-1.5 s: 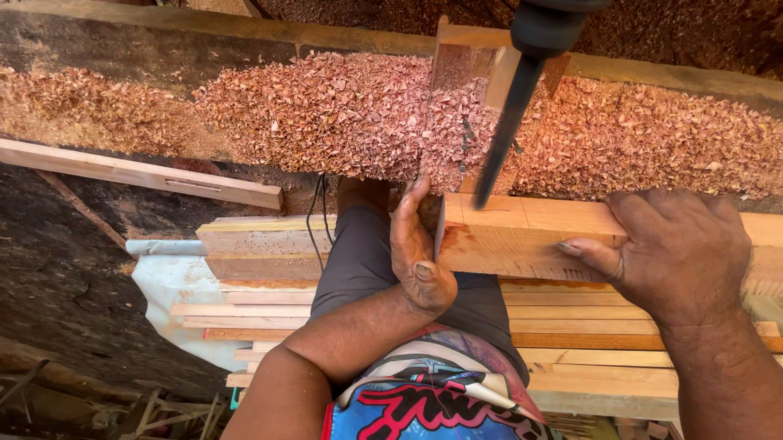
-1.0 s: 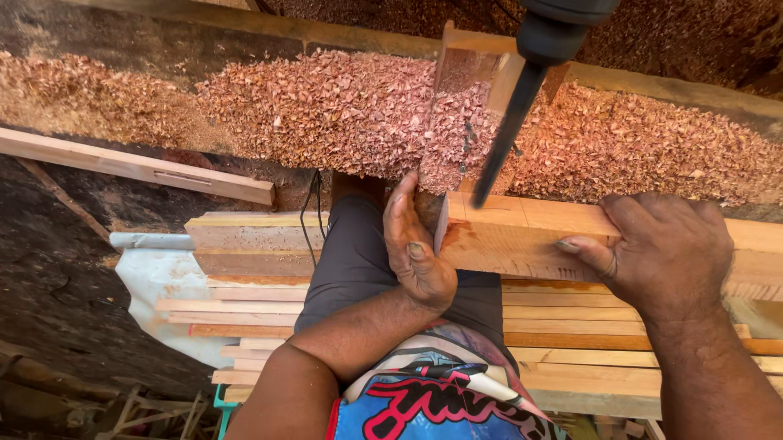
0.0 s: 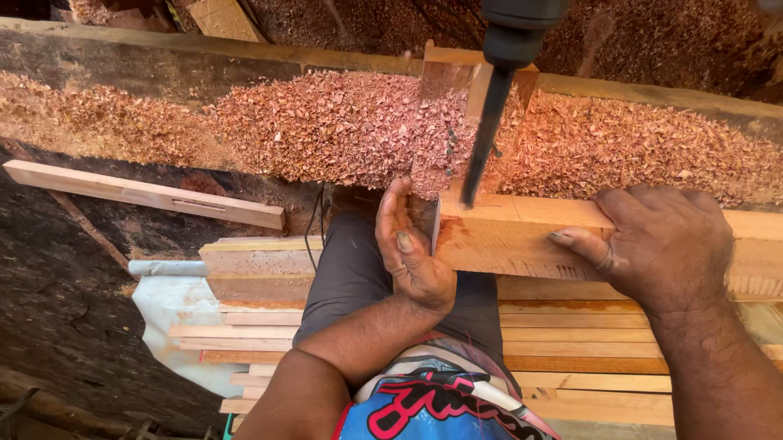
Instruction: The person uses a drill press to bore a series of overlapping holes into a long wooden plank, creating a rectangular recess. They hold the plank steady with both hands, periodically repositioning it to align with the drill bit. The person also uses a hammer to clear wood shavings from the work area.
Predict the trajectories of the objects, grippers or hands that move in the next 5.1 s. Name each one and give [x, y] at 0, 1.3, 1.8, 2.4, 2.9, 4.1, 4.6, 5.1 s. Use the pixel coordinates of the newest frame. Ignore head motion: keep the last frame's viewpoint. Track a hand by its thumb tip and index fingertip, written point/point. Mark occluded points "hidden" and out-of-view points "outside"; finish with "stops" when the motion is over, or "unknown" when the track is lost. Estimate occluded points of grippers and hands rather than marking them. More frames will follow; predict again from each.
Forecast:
long thick wooden plank: [593, 237] [606, 229] [609, 223] [598, 240] [592, 239] [585, 223] [588, 217] [594, 224]
left hand: [405, 238]/[392, 194] [414, 233]/[399, 191] [417, 229]/[407, 183] [441, 226]/[415, 185] [430, 226]/[411, 186] [410, 223]/[388, 187] [414, 217]/[394, 177] [441, 208]/[416, 165]
right hand: [554, 241]/[609, 211] [575, 235]/[632, 199] [583, 233]/[642, 193] [557, 237]/[606, 209] [550, 241]/[605, 213] [552, 233]/[610, 205] [558, 227]/[615, 200] [559, 223]/[616, 196]

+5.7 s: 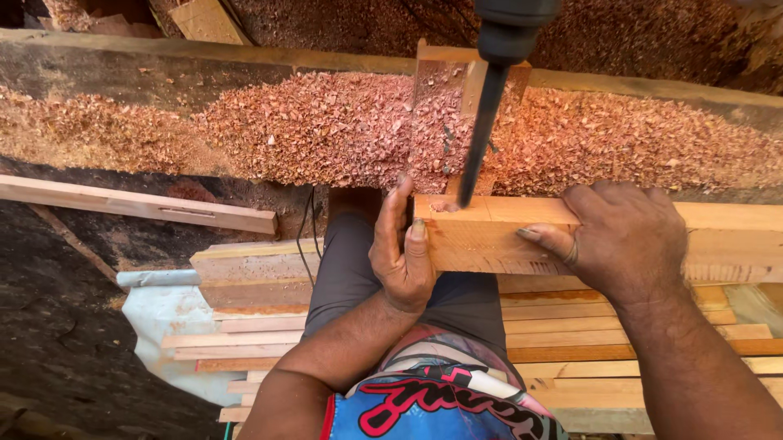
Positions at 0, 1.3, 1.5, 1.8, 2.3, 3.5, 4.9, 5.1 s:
long thick wooden plank: [569, 236] [563, 212] [566, 211] [573, 220] [564, 243] [553, 235] [569, 236] [565, 236]
left hand: [414, 226]/[396, 189] [397, 222]/[375, 185] [403, 217]/[381, 179] [421, 209]/[393, 169] [398, 225]/[384, 186] [394, 223]/[377, 188] [409, 213]/[403, 173] [399, 216]/[395, 179]
right hand: [525, 239]/[574, 206] [526, 225]/[579, 201] [532, 223]/[587, 200] [539, 226]/[592, 197] [546, 245]/[596, 217] [549, 245]/[599, 216] [548, 238]/[600, 212] [542, 241]/[595, 216]

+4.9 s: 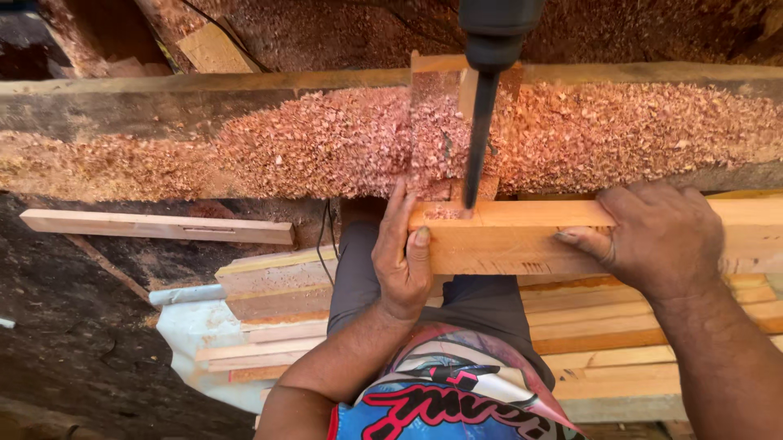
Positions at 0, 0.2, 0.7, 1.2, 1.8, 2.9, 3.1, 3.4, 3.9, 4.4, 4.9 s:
long thick wooden plank: [581, 235] [577, 235] [567, 227] [561, 220] [562, 212] [586, 217] [579, 213] [582, 213] [586, 214] [591, 211] [589, 207]
left hand: [419, 225]/[410, 189] [410, 230]/[403, 194] [408, 226]/[401, 193] [398, 232]/[388, 199] [386, 233]/[371, 204] [462, 238]/[394, 176] [463, 230]/[397, 169] [467, 228]/[398, 165] [472, 233]/[401, 168] [471, 230]/[394, 164] [475, 226]/[393, 166]
right hand: [562, 238]/[614, 207] [557, 242]/[609, 212] [556, 241]/[604, 204] [561, 239]/[610, 202] [564, 228]/[612, 192] [553, 236]/[598, 197] [554, 227]/[599, 193] [557, 222]/[600, 193] [559, 225]/[603, 195] [563, 219]/[609, 191] [567, 217]/[614, 188]

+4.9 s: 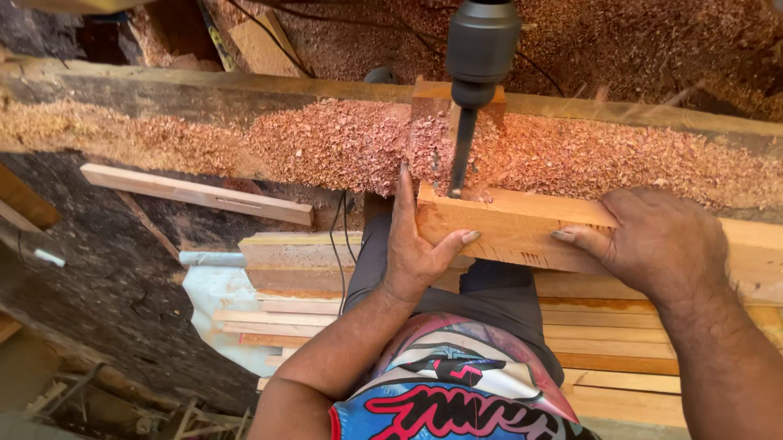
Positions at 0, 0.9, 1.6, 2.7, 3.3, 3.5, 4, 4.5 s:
long thick wooden plank: [581, 232] [583, 230] [582, 228] [559, 220] [533, 246] [535, 247] [540, 248] [532, 247]
left hand: [470, 237]/[401, 173] [475, 238]/[400, 175] [474, 234]/[400, 171] [432, 215]/[389, 154] [379, 223]/[379, 196] [385, 225]/[384, 198] stops
right hand: [561, 238]/[613, 216] [566, 239]/[615, 214] [569, 236]/[619, 211] [536, 224]/[588, 207] [509, 256]/[559, 236] [532, 251]/[573, 223] [602, 264]/[635, 245] [620, 254]/[633, 238]

